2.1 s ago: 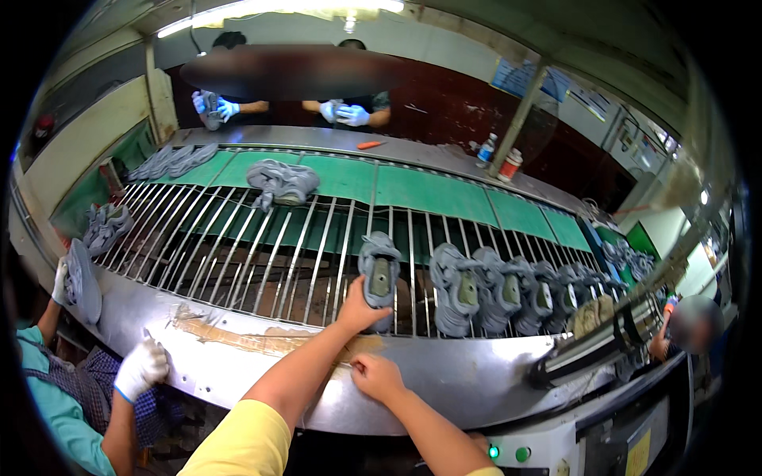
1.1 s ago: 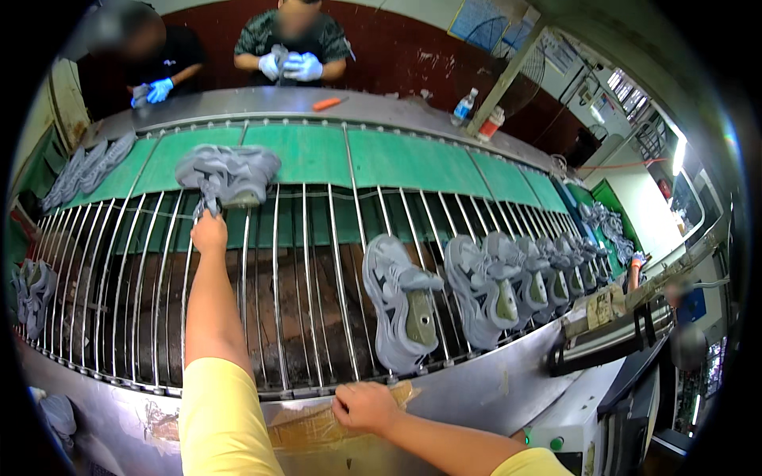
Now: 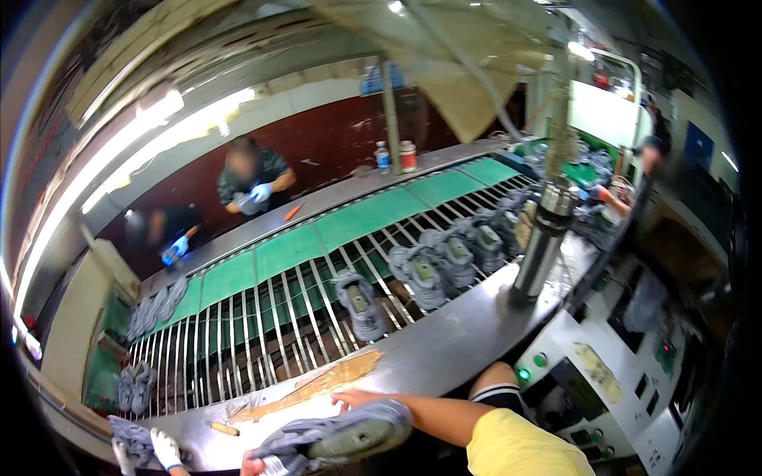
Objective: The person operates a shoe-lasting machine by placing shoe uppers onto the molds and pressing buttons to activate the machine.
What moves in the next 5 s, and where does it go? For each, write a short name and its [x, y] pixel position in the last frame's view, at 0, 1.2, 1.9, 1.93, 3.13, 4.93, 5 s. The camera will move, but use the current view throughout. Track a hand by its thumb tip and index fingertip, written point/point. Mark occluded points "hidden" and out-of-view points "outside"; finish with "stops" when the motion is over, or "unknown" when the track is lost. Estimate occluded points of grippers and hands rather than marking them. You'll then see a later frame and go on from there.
grey sneaker on a green last: [336, 438] hidden [701, 390] stops
grey sneaker on a green last: hidden [666, 311] [666, 311] [666, 311] [653, 314] [360, 326] [365, 321]
left hand: [262, 450]/[272, 445] [419, 393]/[414, 399] [567, 461]/[562, 461] [576, 467]/[571, 467] [346, 418]/[350, 421] [362, 343]/[332, 328] [364, 337]/[335, 324]

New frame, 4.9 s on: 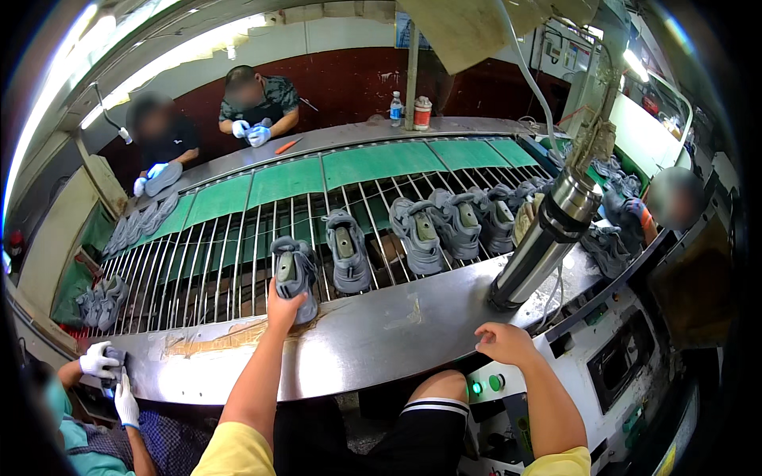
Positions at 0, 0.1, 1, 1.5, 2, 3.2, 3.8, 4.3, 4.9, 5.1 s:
grey sneaker on a green last: [294, 277] [301, 274] [330, 258] stops
left hand: [305, 297]/[280, 275] [310, 290]/[284, 270] [314, 320]/[311, 309] [318, 322]/[315, 314] [318, 322]/[314, 313] [321, 321]/[317, 313] [311, 313]/[313, 305] [316, 322]/[318, 311] [315, 331]/[316, 327] [326, 345]/[327, 340]
right hand: [480, 349]/[481, 337] [480, 348]/[482, 337] [477, 346]/[478, 335] [479, 350]/[482, 339] [479, 350]/[483, 340] [481, 347]/[483, 337] [494, 378]/[497, 356] unknown

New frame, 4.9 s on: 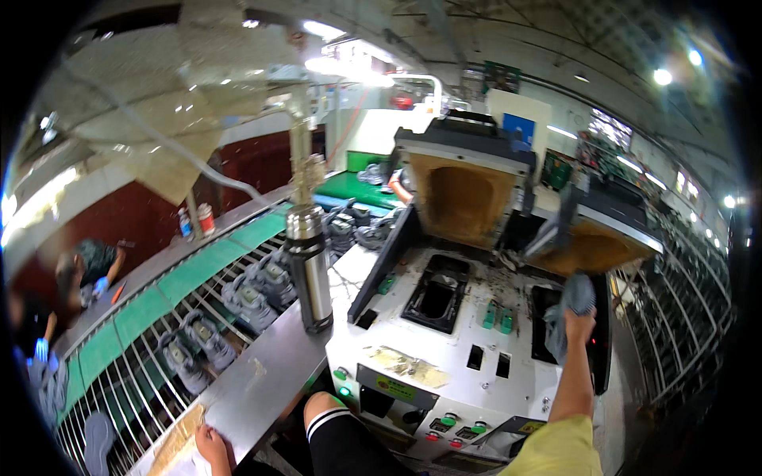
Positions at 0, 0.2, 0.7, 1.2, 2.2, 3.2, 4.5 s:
grey sneaker on a green last: [571, 312] [586, 327] [352, 395] [181, 466] [171, 374] stops
grey sneaker on a green last: [99, 443] [99, 443] [99, 443] [99, 443] [99, 443] [119, 447] [570, 343]
left hand: [209, 435]/[207, 432] [222, 440]/[220, 436] [345, 469]/[315, 420] outside [138, 431]/[118, 419] [111, 443]/[107, 442] [272, 454]/[272, 454]
right hand: [562, 311]/[585, 306] [587, 343]/[609, 335] [406, 401]/[381, 377] outside [223, 460]/[212, 444] [215, 461]/[205, 443] [594, 341]/[592, 323]

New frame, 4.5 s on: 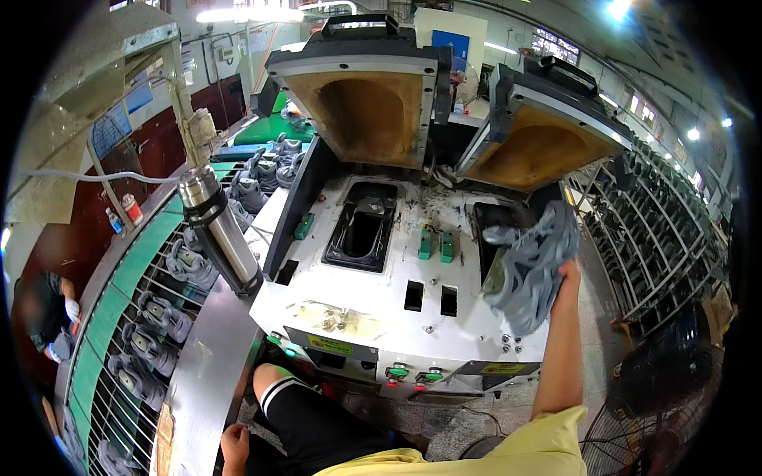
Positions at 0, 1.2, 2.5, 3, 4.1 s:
grey sneaker on a green last: [532, 268] [508, 237] hidden hidden hidden
grey sneaker on a green last: [119, 459] [119, 459] [119, 459] [119, 459] [131, 444]
left hand: [245, 430]/[246, 430] [251, 445]/[251, 444] [259, 426]/[263, 425] outside [131, 454]/[126, 446]
right hand: [560, 266]/[555, 244] [502, 214]/[516, 203] [355, 411]/[359, 408] [207, 427]/[207, 422] [206, 431]/[206, 427]

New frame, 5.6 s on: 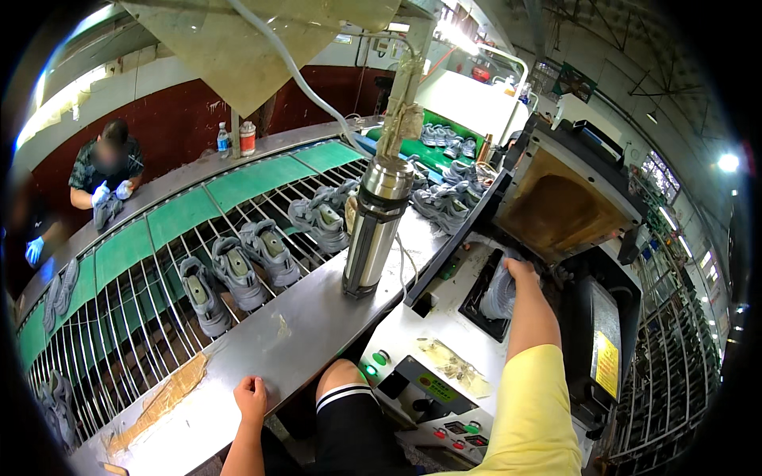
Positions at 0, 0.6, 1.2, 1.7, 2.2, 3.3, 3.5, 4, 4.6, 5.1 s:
grey sneaker on a green last: hidden hidden hidden hidden hidden [600, 369] [602, 356] [591, 362] [616, 405] [470, 438]
left hand: [259, 378]/[261, 383] [275, 374]/[274, 376] [275, 378]/[274, 378] [319, 378]/[318, 374] [309, 356]/[311, 362] [266, 361]/[263, 367] [268, 362]/[264, 368] [267, 367]/[264, 373] [271, 368]/[267, 374] outside/[379, 450]
right hand: [512, 263]/[533, 265] [488, 330]/[508, 306] [489, 295]/[500, 271] [470, 422]/[473, 420] outside [518, 426]/[523, 420] [584, 366]/[607, 353] [588, 349]/[609, 337] [593, 422]/[622, 426] [489, 447]/[476, 412]

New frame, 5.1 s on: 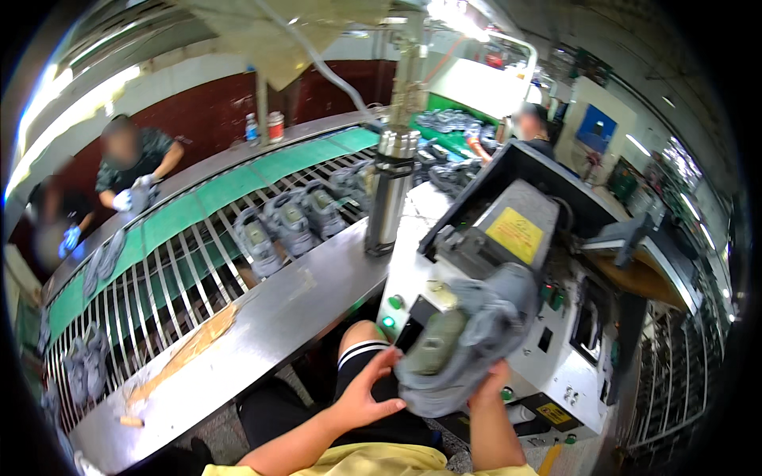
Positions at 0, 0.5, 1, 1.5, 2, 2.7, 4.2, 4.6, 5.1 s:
grey sneaker on a green last: [468, 342] [234, 351] [241, 301] [223, 263] [226, 270] [226, 270] hidden hidden hidden
grey sneaker on a green last: hidden [155, 211] [155, 211] [155, 211] [155, 211] [173, 176] [589, 378] [604, 326] [602, 327]
left hand: [404, 403]/[391, 352] [257, 383]/[219, 360] [272, 324]/[228, 308] [245, 280]/[210, 265] [190, 226]/[185, 241] [185, 222]/[184, 240] [302, 349]/[304, 352] [281, 349]/[284, 353] [421, 403]/[419, 401]
right hand: [489, 366]/[478, 334] [304, 423]/[287, 404] [385, 386]/[385, 384] [386, 377]/[387, 378] [400, 367]/[401, 368] [409, 369]/[415, 369] [605, 389]/[623, 370] [609, 310]/[621, 307] [596, 379]/[603, 373]

